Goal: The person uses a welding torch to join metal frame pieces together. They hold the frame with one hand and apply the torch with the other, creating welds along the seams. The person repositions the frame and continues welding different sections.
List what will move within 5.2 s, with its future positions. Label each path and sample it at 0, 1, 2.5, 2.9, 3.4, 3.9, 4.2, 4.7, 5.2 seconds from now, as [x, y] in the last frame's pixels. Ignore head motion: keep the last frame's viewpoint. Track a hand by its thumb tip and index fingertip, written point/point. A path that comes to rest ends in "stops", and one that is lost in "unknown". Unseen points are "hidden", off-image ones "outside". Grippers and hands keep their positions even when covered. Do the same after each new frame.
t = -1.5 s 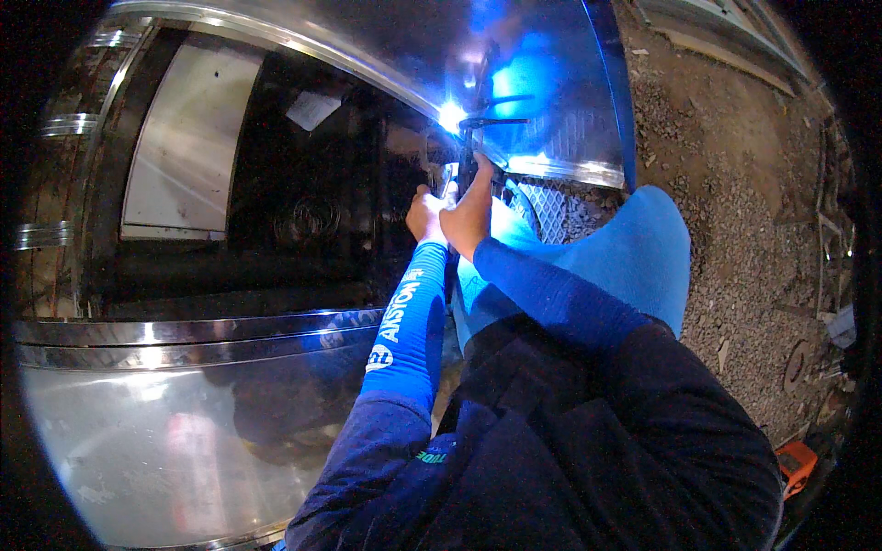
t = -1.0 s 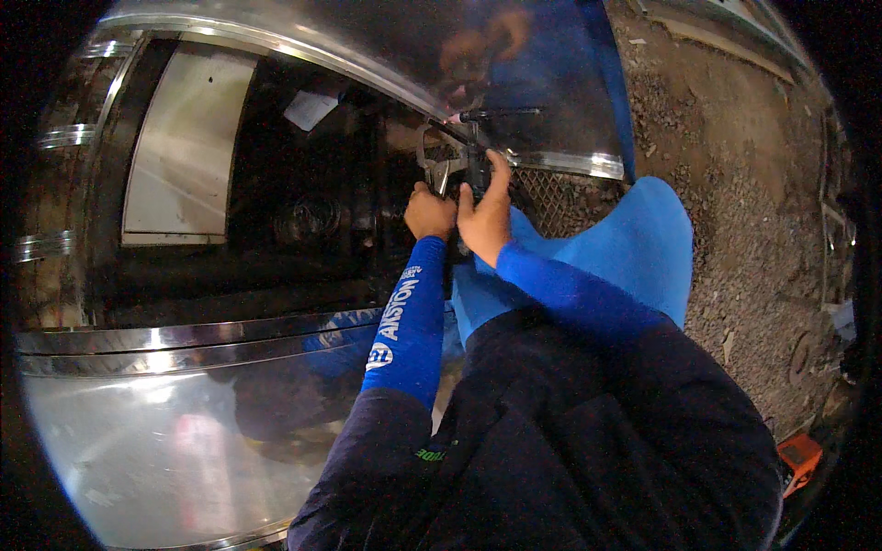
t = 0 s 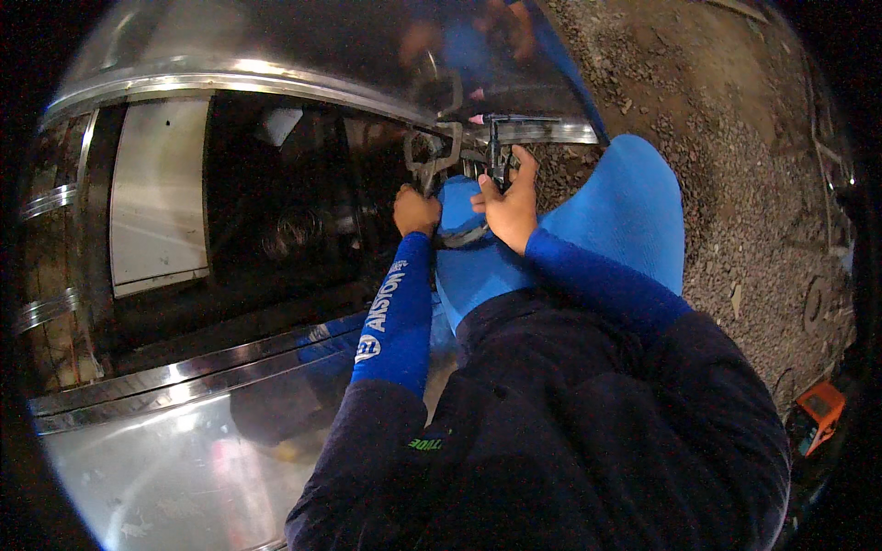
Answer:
black TIG welding torch with pink nozzle: [496, 154] [453, 147] [448, 148] [450, 147] [458, 147] [453, 147] [473, 154] [457, 147] [505, 164]
left hand: [430, 198]/[410, 193] [434, 185]/[413, 197] [444, 179]/[415, 196] [442, 179]/[414, 197] [436, 182]/[414, 197] [444, 179]/[414, 196] [433, 200]/[413, 194] stops
right hand: [482, 178]/[511, 150] [440, 174]/[469, 145] [441, 179]/[465, 144] [440, 176]/[464, 145] [434, 175]/[465, 146] [443, 173]/[468, 142] [461, 178]/[488, 148] [450, 171]/[473, 141] [485, 180]/[515, 160]

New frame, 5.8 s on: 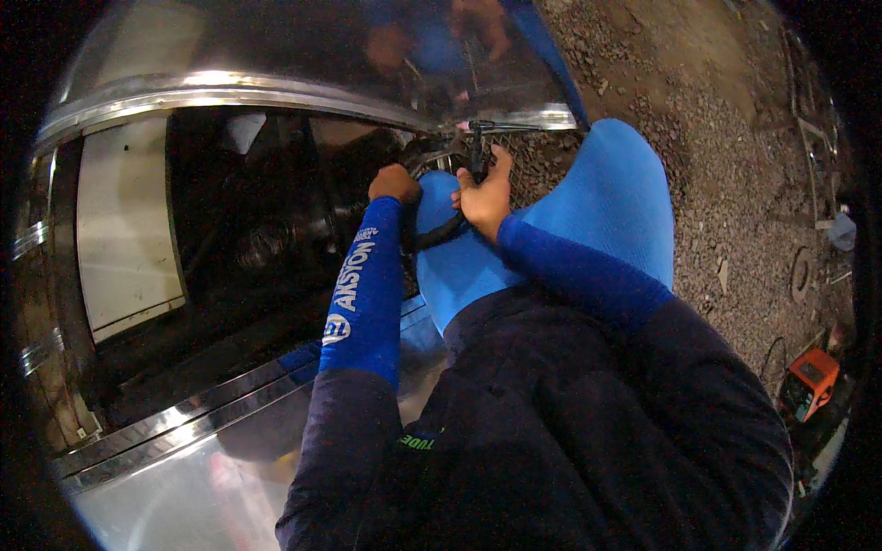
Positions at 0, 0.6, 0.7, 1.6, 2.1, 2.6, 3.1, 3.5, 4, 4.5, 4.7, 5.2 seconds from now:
black TIG welding torch with pink nozzle: [478, 153] [461, 152] [461, 151] [451, 144] [450, 145] [447, 144] [451, 145] [453, 146] [489, 141] [471, 114] [465, 112] [406, 80]
metal locking C-clamp pliers: [418, 163] [419, 161] [420, 161] [417, 158] [416, 158] [414, 159] [415, 158] [415, 157] [448, 145] [369, 146] [243, 128] hidden
left hand: [410, 183]/[399, 178] [412, 183]/[403, 177] [412, 182]/[404, 177] [408, 173]/[404, 177] [410, 173]/[404, 176] [413, 171]/[407, 176] [409, 172]/[404, 176] [412, 174]/[406, 177] [445, 168]/[432, 165] [382, 174]/[359, 170] [267, 148]/[250, 152] [69, 162]/[72, 167]
right hand: [461, 172]/[491, 149] [442, 168]/[471, 149] [442, 167]/[471, 149] [428, 165]/[466, 144] [428, 165]/[465, 143] [432, 162]/[468, 138] [429, 161]/[467, 144] [433, 161]/[469, 142] [482, 171]/[500, 130] [483, 161]/[498, 97] [478, 160]/[493, 83] [438, 139]/[443, 40]

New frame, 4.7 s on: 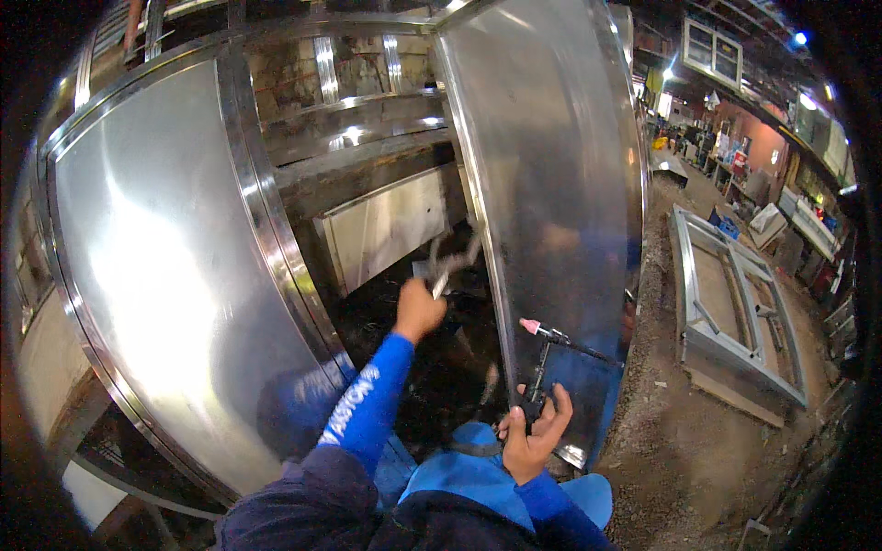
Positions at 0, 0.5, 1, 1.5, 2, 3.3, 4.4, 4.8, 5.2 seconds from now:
black TIG welding torch with pink nozzle: [535, 386] [537, 348] [553, 248] [538, 71] [479, 77] [451, 84] [481, 109] [487, 134] [495, 146]
metal locking C-clamp pliers: [444, 271] [423, 114] [433, 114] [440, 118] [436, 121] [428, 118] [438, 125] [441, 162] [446, 191]
left hand: [438, 294]/[428, 282] [414, 141]/[405, 139] [424, 143]/[413, 140] [429, 149]/[421, 147] [431, 149]/[423, 149] [430, 137]/[423, 144] [436, 153]/[427, 151] [440, 192]/[427, 187] [442, 220]/[428, 211]
right hand: [516, 410]/[557, 385] [521, 379]/[563, 348] [539, 282]/[583, 246] [525, 91]/[559, 63] [476, 95]/[496, 66] [439, 114]/[469, 78] [471, 132]/[498, 98] [480, 160]/[508, 124] [485, 171]/[514, 135]

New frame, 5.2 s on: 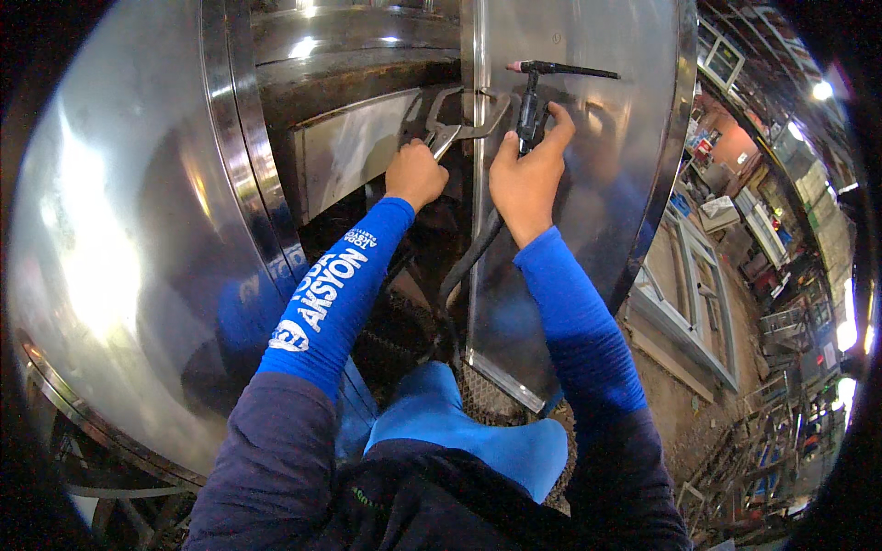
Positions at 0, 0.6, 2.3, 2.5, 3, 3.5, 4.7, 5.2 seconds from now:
black TIG welding torch with pink nozzle: [531, 113] [502, 121] [506, 139] [514, 173] [493, 209] [485, 202] [470, 192] [482, 213]
metal locking C-clamp pliers: [442, 136] [445, 139] [446, 149] [442, 164] [431, 206] stops
left hand: [434, 166]/[419, 155] [435, 169]/[419, 157] [438, 180]/[422, 168] [433, 194]/[418, 180] [421, 231]/[409, 217] [424, 229]/[412, 216] [450, 221]/[412, 220] [424, 230]/[411, 217]
right hand: [514, 136]/[553, 108] [485, 143]/[520, 114] [488, 163]/[526, 135] [495, 196]/[534, 171] [481, 230]/[512, 206] [474, 222]/[507, 197] [449, 221]/[484, 189] [464, 234]/[500, 213]

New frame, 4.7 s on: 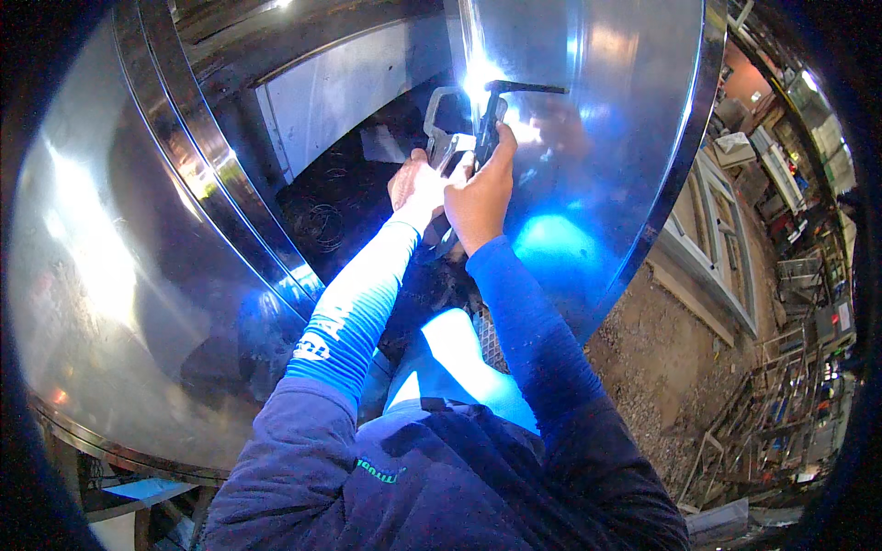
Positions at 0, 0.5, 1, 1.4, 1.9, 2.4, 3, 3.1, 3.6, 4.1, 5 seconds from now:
black TIG welding torch with pink nozzle: [488, 131] [505, 154] [502, 172] [510, 190] [519, 243] [541, 334] [559, 360] [562, 361] [561, 349] [572, 358] [588, 294]
metal locking C-clamp pliers: [442, 146] [440, 144] [438, 184] [438, 188] [435, 225] [424, 248] [418, 282] [433, 287] [423, 281] [423, 285] [406, 255]
framed stainless steel door: [586, 66] [586, 66] [586, 66] [586, 66] [586, 66] [586, 66] [586, 66] [586, 66] [586, 66] [586, 66] [542, 111]
left hand: [465, 164]/[421, 166] [437, 176]/[420, 163] [432, 208]/[416, 191] [431, 213]/[416, 196] [426, 247]/[413, 227] [411, 269]/[399, 254] [407, 301]/[394, 286] [417, 306]/[407, 302] [415, 300]/[397, 302] [421, 299]/[393, 304] [425, 284]/[435, 269]
right hand: [466, 165]/[504, 126] [486, 179]/[525, 153] [484, 198]/[521, 173] [492, 214]/[528, 189] [502, 266]/[536, 245] [517, 346]/[555, 339] [546, 353]/[558, 347] [551, 356]/[560, 352] [547, 352]/[551, 341] [555, 352]/[544, 341] [561, 283]/[564, 281]

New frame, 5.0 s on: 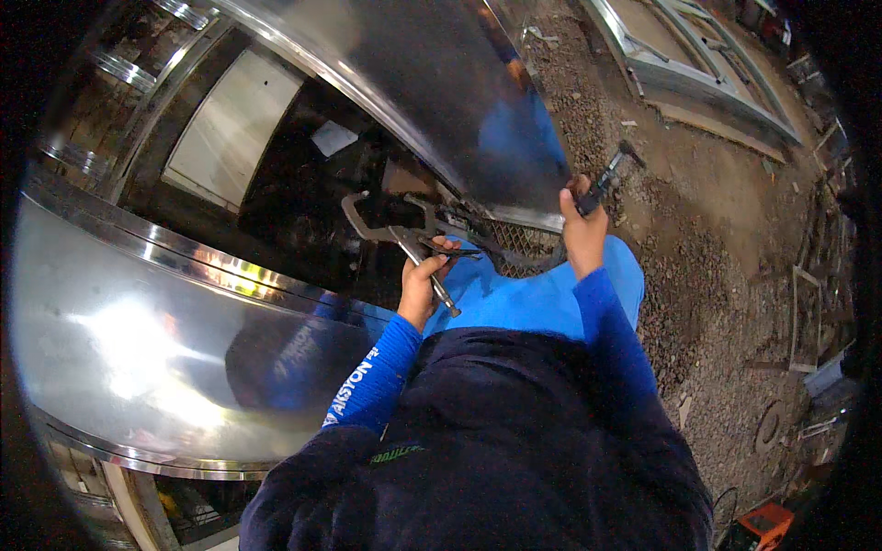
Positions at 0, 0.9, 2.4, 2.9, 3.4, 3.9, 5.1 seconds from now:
black TIG welding torch with pink nozzle: [599, 187] [602, 119] [737, 198] [731, 256] [669, 263] [642, 288] [642, 288]
metal locking C-clamp pliers: [411, 242] [415, 272] [417, 259] [479, 237] [501, 255] [538, 251] [479, 246]
framed stainless steel door: [413, 55] [447, 73] [492, 147] stops
left hand: [440, 258]/[444, 240] [447, 295]/[445, 267] [445, 283]/[450, 254] [498, 250]/[503, 248] [506, 281]/[514, 279] [545, 296]/[568, 274] [473, 255]/[481, 257]
right hand: [567, 190]/[571, 186] [574, 119]/[581, 128] [724, 204]/[733, 198] [730, 276]/[738, 261] [671, 278]/[677, 264] [608, 291]/[590, 289] [471, 256]/[471, 268]

